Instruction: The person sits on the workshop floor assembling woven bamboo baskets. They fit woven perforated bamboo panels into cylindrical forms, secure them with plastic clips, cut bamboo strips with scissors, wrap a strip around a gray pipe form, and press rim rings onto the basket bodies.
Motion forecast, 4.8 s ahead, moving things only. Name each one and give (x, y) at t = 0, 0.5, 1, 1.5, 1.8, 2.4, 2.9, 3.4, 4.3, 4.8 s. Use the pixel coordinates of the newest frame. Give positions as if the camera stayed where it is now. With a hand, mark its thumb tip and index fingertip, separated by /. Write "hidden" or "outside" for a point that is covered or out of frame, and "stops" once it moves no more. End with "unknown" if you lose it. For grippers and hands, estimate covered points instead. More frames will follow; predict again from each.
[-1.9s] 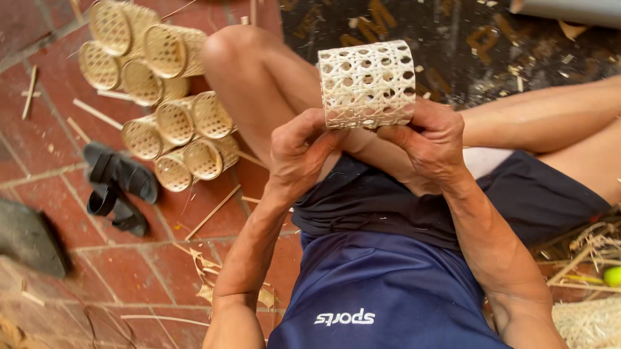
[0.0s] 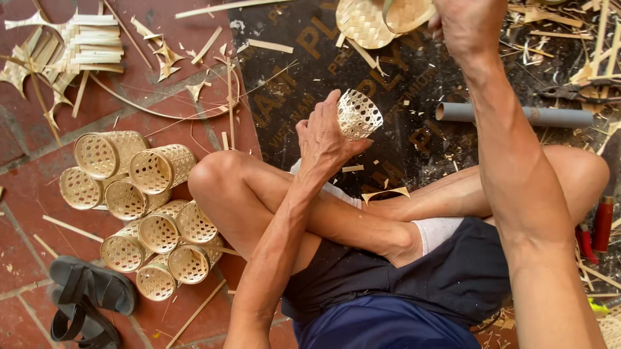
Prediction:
woven perforated bamboo cylinder: (357, 114) (367, 131) (383, 164) (391, 212) (394, 222) (400, 251) (401, 244) (386, 202) (392, 178) (385, 169)
bamboo rim ring: (409, 12) (472, 85) (426, 155) (400, 212) (398, 219) (406, 249) (407, 244) (380, 203) (382, 182) (377, 174)
left hand: (365, 144)/(335, 89) (374, 159)/(347, 104) (377, 199)/(383, 132) (376, 247)/(396, 181) (381, 257)/(395, 199) (374, 280)/(383, 228) (385, 276)/(399, 212) (380, 238)/(378, 167) (389, 210)/(384, 156) (381, 199)/(378, 138)
right hand: outside/(440, 7) (493, 96)/(489, 80) (440, 138)/(428, 135) (403, 183)/(402, 175) (398, 191)/(400, 184) (409, 220)/(413, 216) (426, 222)/(406, 194) (396, 233)/(407, 161) (454, 24)/(455, 19) unknown

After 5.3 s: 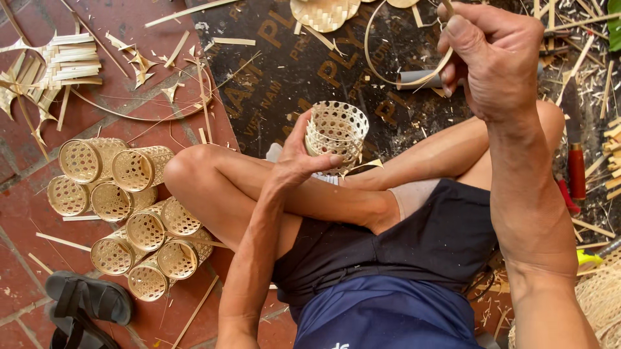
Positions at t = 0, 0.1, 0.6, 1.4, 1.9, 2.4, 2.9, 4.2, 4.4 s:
woven perforated bamboo cylinder: (336, 134) (337, 137) (345, 159) (349, 198) (357, 192) (374, 151) (374, 174) (372, 206) (378, 209)
bamboo rim ring: (333, 142) (334, 145) (340, 162) (344, 181) (346, 192) (361, 150) (370, 164) (374, 203) (378, 204)
bamboo rim ring: (408, 41) (419, 54) (397, 146) (351, 196) (360, 191) (376, 151) (378, 187) (374, 236) (382, 237)
left hand: (339, 160)/(325, 107) (339, 162)/(326, 109) (337, 190)/(342, 127) (337, 232)/(344, 171) (340, 225)/(337, 162) (353, 186)/(350, 114) (363, 205)/(353, 136) (351, 247)/(362, 176) (353, 257)/(355, 166)
right hand: (454, 23)/(441, 22) (469, 40)/(454, 32) (400, 117)/(394, 110) (347, 170)/(341, 163) (364, 166)/(362, 160) (394, 126)/(395, 121) (394, 200)/(405, 141) (387, 240)/(387, 165) (390, 243)/(383, 171)

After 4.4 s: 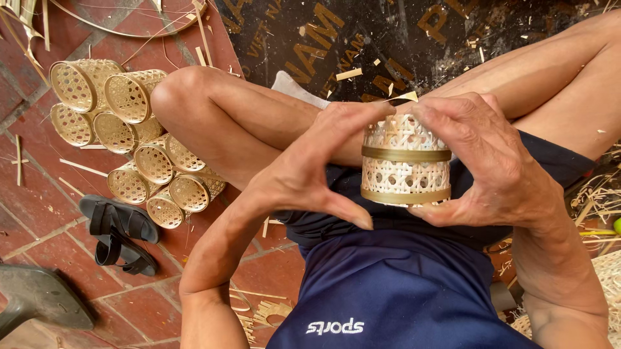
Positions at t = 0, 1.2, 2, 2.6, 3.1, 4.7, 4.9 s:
woven perforated bamboo cylinder: (406, 160) (374, 95) (394, 166) (386, 125) (390, 54) (385, 64) (385, 66)
bamboo rim ring: (406, 154) (372, 95) (386, 169) (373, 99) hidden hidden hidden
bamboo rim ring: (406, 196) (411, 86) (406, 198) (396, 140) (390, 44) (386, 58) (386, 62)
left hand: (366, 218)/(379, 102) (354, 141)/(353, 133) (369, 157)/(371, 156) (351, 91)/(357, 99) (378, 38)/(376, 10) (369, 31)/(359, 37) (361, 35)/(358, 43)
right hand: (414, 201)/(419, 109) (413, 126)/(425, 126) (400, 177)/(380, 137) (426, 110)/(426, 78) (402, 30)/(414, 16) (395, 43)/(399, 24) (399, 29)/(401, 25)

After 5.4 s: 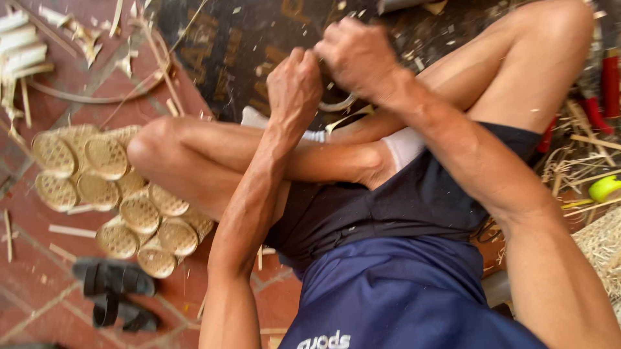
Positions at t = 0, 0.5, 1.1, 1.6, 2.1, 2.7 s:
right hand: (331, 54)/(332, 53) (350, 47)/(364, 60) (363, 62)/(363, 56) unknown

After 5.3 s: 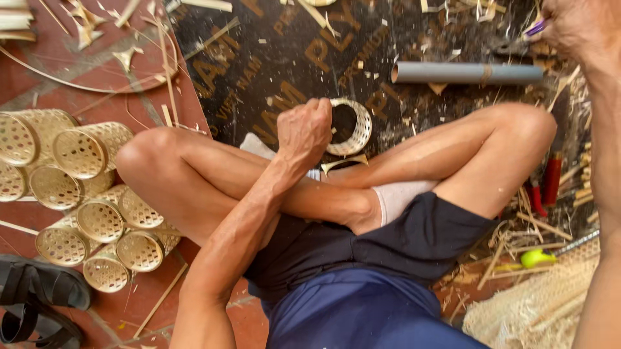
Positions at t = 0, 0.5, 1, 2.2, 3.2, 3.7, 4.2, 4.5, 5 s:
woven perforated bamboo cylinder: (345, 127) (349, 126) (352, 123) (365, 273) (384, 195) (384, 180) (393, 227) (381, 172) (359, 131)
bamboo rim ring: hidden hidden hidden hidden (376, 202) (383, 178) (393, 242) (359, 184) hidden
bamboo rim ring: (338, 126) (343, 123) (346, 121) (363, 269) (408, 167) (396, 144) (398, 194) (394, 168) (359, 127)
purple plastic clip: hidden (339, 108) (344, 96) (363, 239) (401, 145) (362, 136) (363, 162) (408, 122) (374, 102)
left hand: (319, 111)/(320, 116) (325, 109)/(324, 112) (330, 102)/(328, 103) (344, 305)/(338, 296) (336, 207)/(340, 181) (344, 212)/(341, 178) (348, 240)/(351, 210) (342, 202)/(341, 161) (338, 125)/(330, 111)

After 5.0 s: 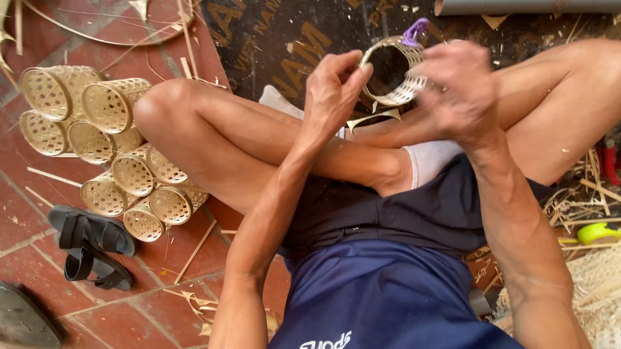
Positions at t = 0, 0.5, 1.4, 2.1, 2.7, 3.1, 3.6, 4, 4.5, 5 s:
woven perforated bamboo cylinder: (393, 73) (390, 76) (387, 68) (409, 64) (423, 43) (426, 49) (455, 26) (407, 55) (404, 47) (409, 47)
bamboo rim ring: hidden hidden hidden hidden (404, 18) (407, 18) (426, 23) hidden hidden hidden
bamboo rim ring: (393, 68) (388, 73) (388, 69) (408, 65) (421, 56) (423, 66) (430, 71) (408, 54) (402, 49) (408, 51)
purple plastic clip: (414, 33) (411, 39) (403, 30) (426, 21) (447, 31) (454, 62) (427, 95) (416, 15) (421, 0) outside
left hand: (368, 66)/(359, 50) (362, 77)/(365, 43) (349, 79)/(344, 54) (366, 60)/(358, 37) (383, 41)/(382, 26) (384, 56)/(377, 44) (373, 59)/(362, 50) (370, 46)/(364, 38) (372, 59)/(365, 33) (365, 51)/(350, 22)
right hand: (412, 90)/(417, 77) (416, 59)/(418, 53) (423, 75)/(430, 55) (409, 54)/(423, 45) (419, 25)/(429, 23) (421, 44)/(435, 35) (428, 71)/(447, 66) (418, 29)/(426, 28) (413, 46)/(417, 25) (441, 39)/(454, 11)

